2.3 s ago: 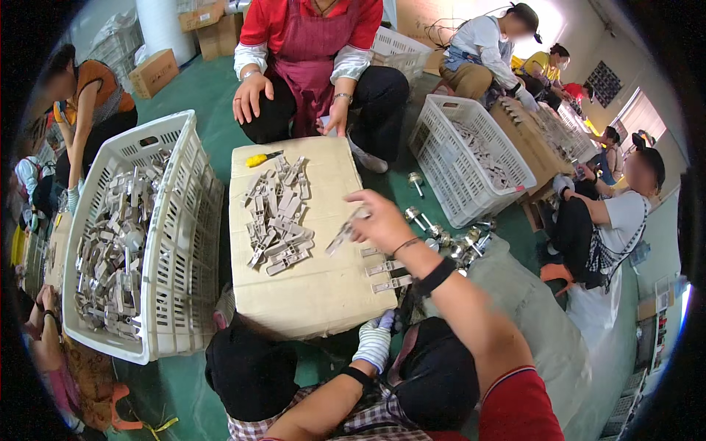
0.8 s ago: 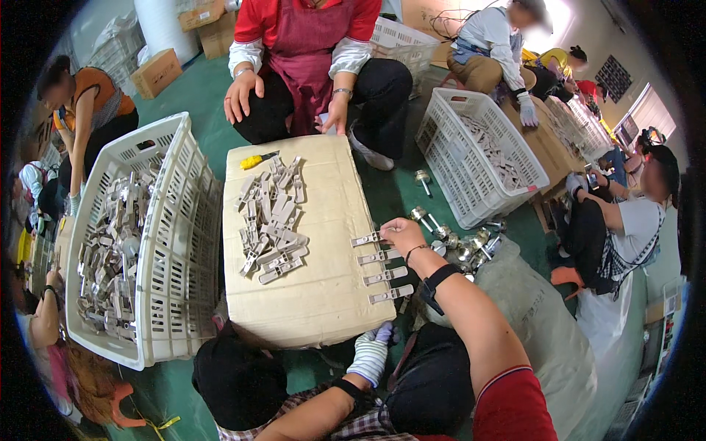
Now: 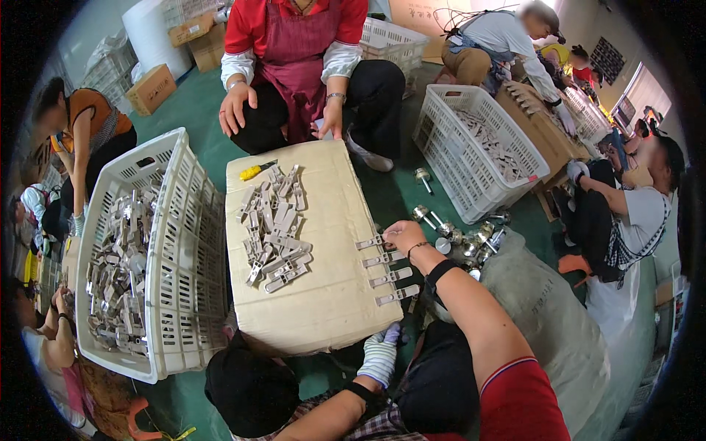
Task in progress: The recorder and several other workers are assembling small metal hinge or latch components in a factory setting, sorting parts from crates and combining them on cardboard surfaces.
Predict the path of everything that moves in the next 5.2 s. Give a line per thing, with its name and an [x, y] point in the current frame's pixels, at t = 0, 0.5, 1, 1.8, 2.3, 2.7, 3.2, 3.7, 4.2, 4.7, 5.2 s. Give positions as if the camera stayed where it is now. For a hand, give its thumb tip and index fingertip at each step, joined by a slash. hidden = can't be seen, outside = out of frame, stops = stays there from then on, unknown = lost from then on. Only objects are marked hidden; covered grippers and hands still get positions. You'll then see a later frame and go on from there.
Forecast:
metal toggle latch: [289, 267] [289, 267] [293, 268] [321, 258] [377, 214] [371, 222] stops
right hand: [383, 235]/[384, 235] [381, 223]/[381, 212] [306, 284]/[295, 279] [323, 252]/[317, 241] [386, 210]/[386, 206] [381, 217]/[381, 212] [378, 218]/[377, 213] [376, 219]/[377, 215] [376, 220]/[376, 216] [380, 221]/[378, 219] [386, 205]/[387, 197]

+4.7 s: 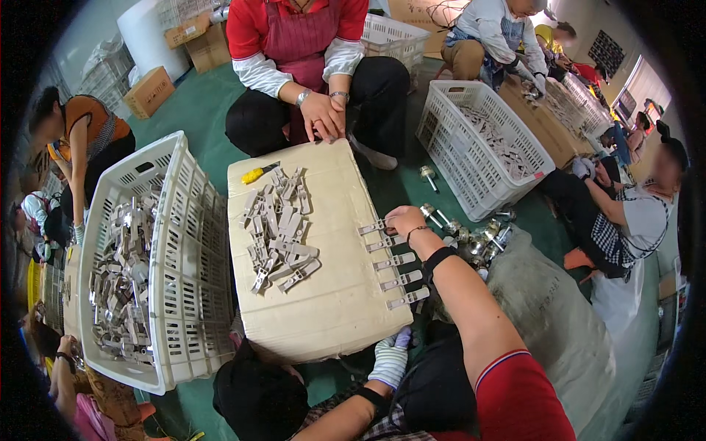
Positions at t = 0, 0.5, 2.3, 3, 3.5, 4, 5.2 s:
right hand: [386, 222]/[384, 219] [393, 206]/[393, 197] [299, 271]/[293, 265] [376, 199]/[378, 196] [375, 200]/[379, 198] stops

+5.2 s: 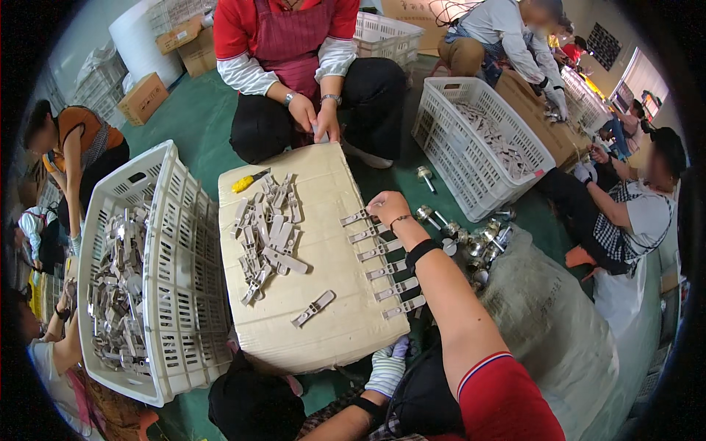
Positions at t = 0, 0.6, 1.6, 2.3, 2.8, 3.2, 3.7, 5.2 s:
left hand: [406, 339]/[404, 332] [406, 339]/[404, 332] [405, 338]/[405, 333] [402, 339]/[405, 337] [385, 340]/[382, 328] [395, 340]/[395, 334] [392, 341]/[397, 332] [388, 337]/[395, 338]
right hand: [369, 209]/[372, 207] [372, 208]/[376, 208] [370, 205]/[373, 202] [366, 203]/[370, 201] [357, 206]/[359, 200] [325, 263]/[330, 219] unknown

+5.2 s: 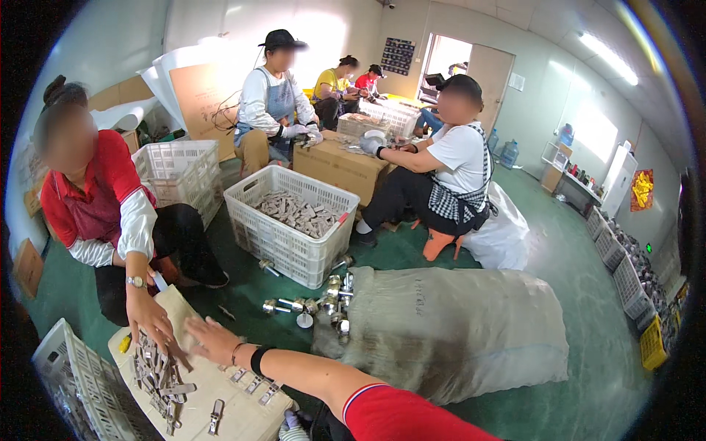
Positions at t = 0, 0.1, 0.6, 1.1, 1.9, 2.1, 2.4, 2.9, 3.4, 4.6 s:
round metal foot with threaded stem: hidden hidden hidden hidden hidden hidden [340, 320] [336, 320] [321, 271] [278, 328]
right hand: [198, 348]/[192, 322] [212, 324]/[212, 300] [268, 297]/[275, 285] [242, 296]/[242, 281] [326, 343]/[330, 331] [331, 347]/[332, 341] [337, 339]/[338, 337] [334, 332]/[335, 330] [330, 263]/[322, 263] [299, 314]/[273, 327]

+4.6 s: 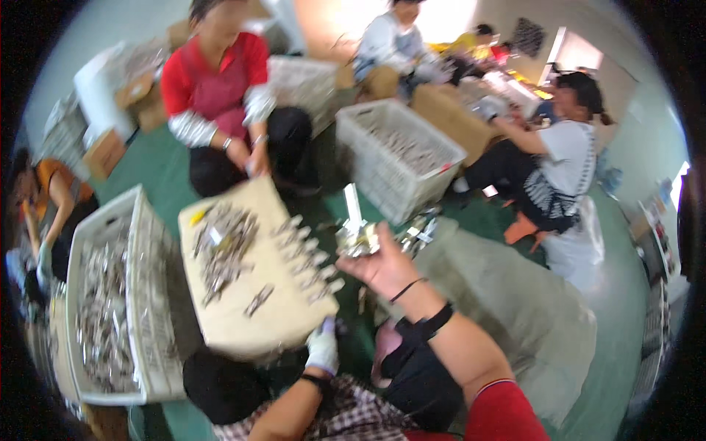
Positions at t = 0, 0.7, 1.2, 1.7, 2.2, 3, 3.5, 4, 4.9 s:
round metal foot with threaded stem: [356, 234] [319, 305] [316, 312] [315, 312] [312, 313] [316, 310] [313, 311] stops
left hand: [329, 319]/[332, 318] [331, 318]/[338, 317] [335, 321]/[342, 320] [335, 321]/[342, 319] [329, 321]/[334, 319] [330, 317]/[336, 317] [331, 321]/[340, 324] [339, 331]/[341, 329] [292, 300]/[289, 292]
right hand: [381, 226]/[351, 232] [335, 318]/[315, 287] [334, 322]/[314, 294] [332, 322]/[311, 295] [326, 322]/[308, 296] [329, 320]/[312, 295] [329, 320]/[312, 294] [328, 319]/[310, 291] [314, 302]/[311, 289]

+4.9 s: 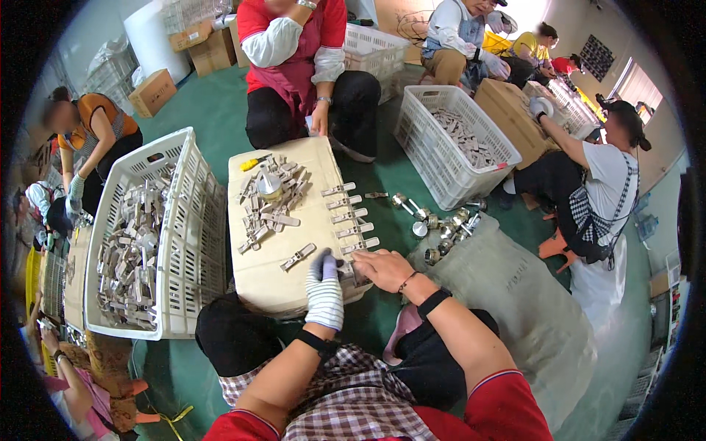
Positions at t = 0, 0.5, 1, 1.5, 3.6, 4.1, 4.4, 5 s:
round metal foot with threaded stem: [351, 272] [359, 276] [356, 276] [350, 259] [342, 252] [344, 242] [347, 242] [343, 226]
metal toggle latch: hidden hidden [362, 264] [355, 259] hidden hidden [369, 251] hidden
left hand: [338, 260]/[335, 253] [367, 289]/[349, 261] [364, 292]/[349, 266] [355, 267]/[339, 249] [343, 271]/[330, 249] [349, 266]/[334, 249] [353, 264]/[333, 245] [353, 232]/[345, 230]
right hand: [358, 267]/[356, 254] [362, 261]/[361, 249] [365, 257]/[371, 262] [362, 258]/[368, 263] [351, 255]/[351, 234] [350, 248]/[353, 229] [352, 244]/[354, 228] [353, 233]/[348, 217]

